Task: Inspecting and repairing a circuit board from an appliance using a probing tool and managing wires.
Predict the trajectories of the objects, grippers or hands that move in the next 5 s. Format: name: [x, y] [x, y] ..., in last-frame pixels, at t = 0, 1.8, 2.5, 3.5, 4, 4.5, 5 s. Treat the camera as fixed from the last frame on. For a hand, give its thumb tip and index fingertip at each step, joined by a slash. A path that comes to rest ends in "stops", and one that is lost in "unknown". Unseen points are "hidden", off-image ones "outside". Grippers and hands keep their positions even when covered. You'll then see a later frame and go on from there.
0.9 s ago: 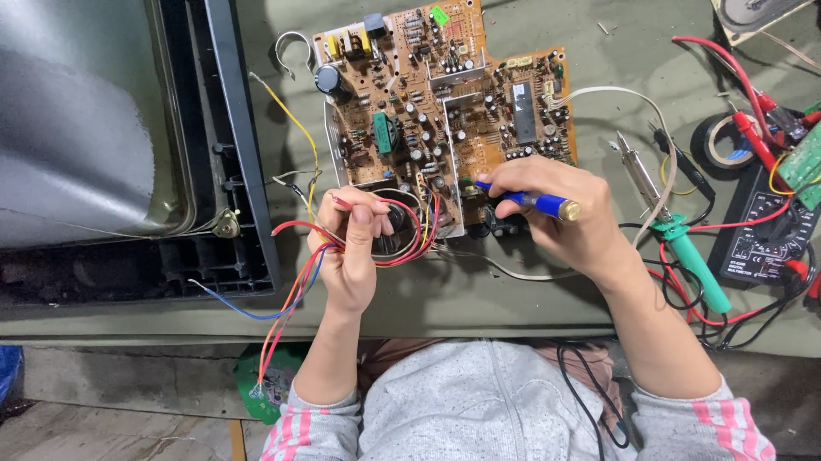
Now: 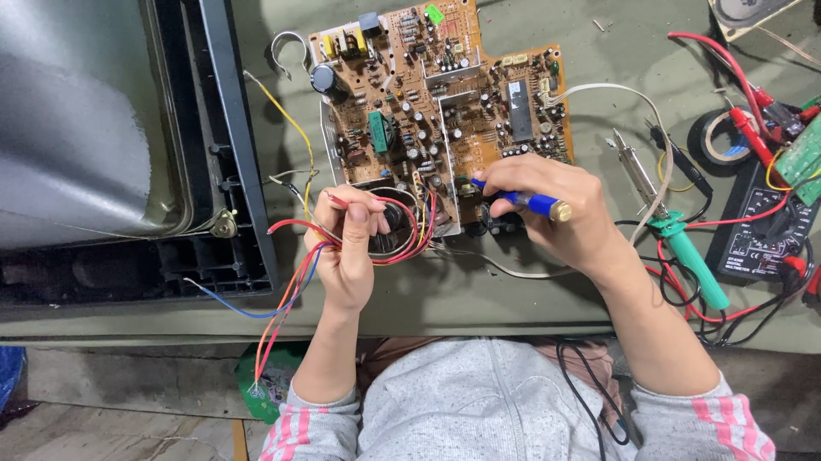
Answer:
blue pen-shaped probe tool with gold cap: [522, 199] [570, 170] [567, 172] [566, 170] [571, 165] stops
right hand: [481, 202]/[484, 195] [538, 185]/[541, 181] [532, 189]/[534, 181] [536, 188]/[538, 180] [541, 185]/[538, 178] [536, 186]/[537, 181] [544, 189]/[534, 181]

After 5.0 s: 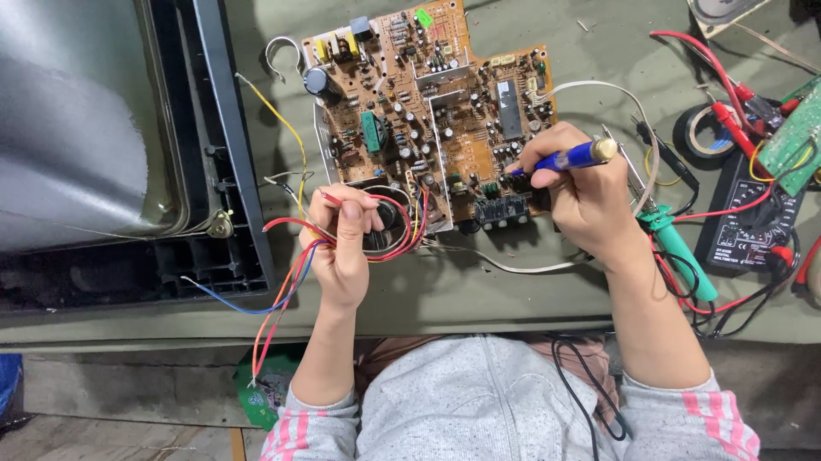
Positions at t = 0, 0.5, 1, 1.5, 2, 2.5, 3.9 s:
blue pen-shaped probe tool with gold cap: [561, 161] [553, 162] [556, 160] [552, 166] [540, 171] [688, 314] [632, 329]
bundle of red, orange and blue wires: [332, 239] [333, 239] [334, 240] [333, 239] [332, 237] [326, 251] [323, 255]
left hand: [352, 202]/[375, 207] [350, 201]/[376, 209] [350, 202]/[375, 209] [350, 201]/[376, 208] [351, 202]/[375, 208] [345, 214]/[367, 218] [344, 214]/[395, 219]
right hand: [533, 180]/[524, 174] [526, 178]/[520, 171] [532, 180]/[522, 172] [525, 184]/[515, 177] [507, 187]/[516, 185] [647, 309]/[637, 271] [599, 307]/[598, 278]

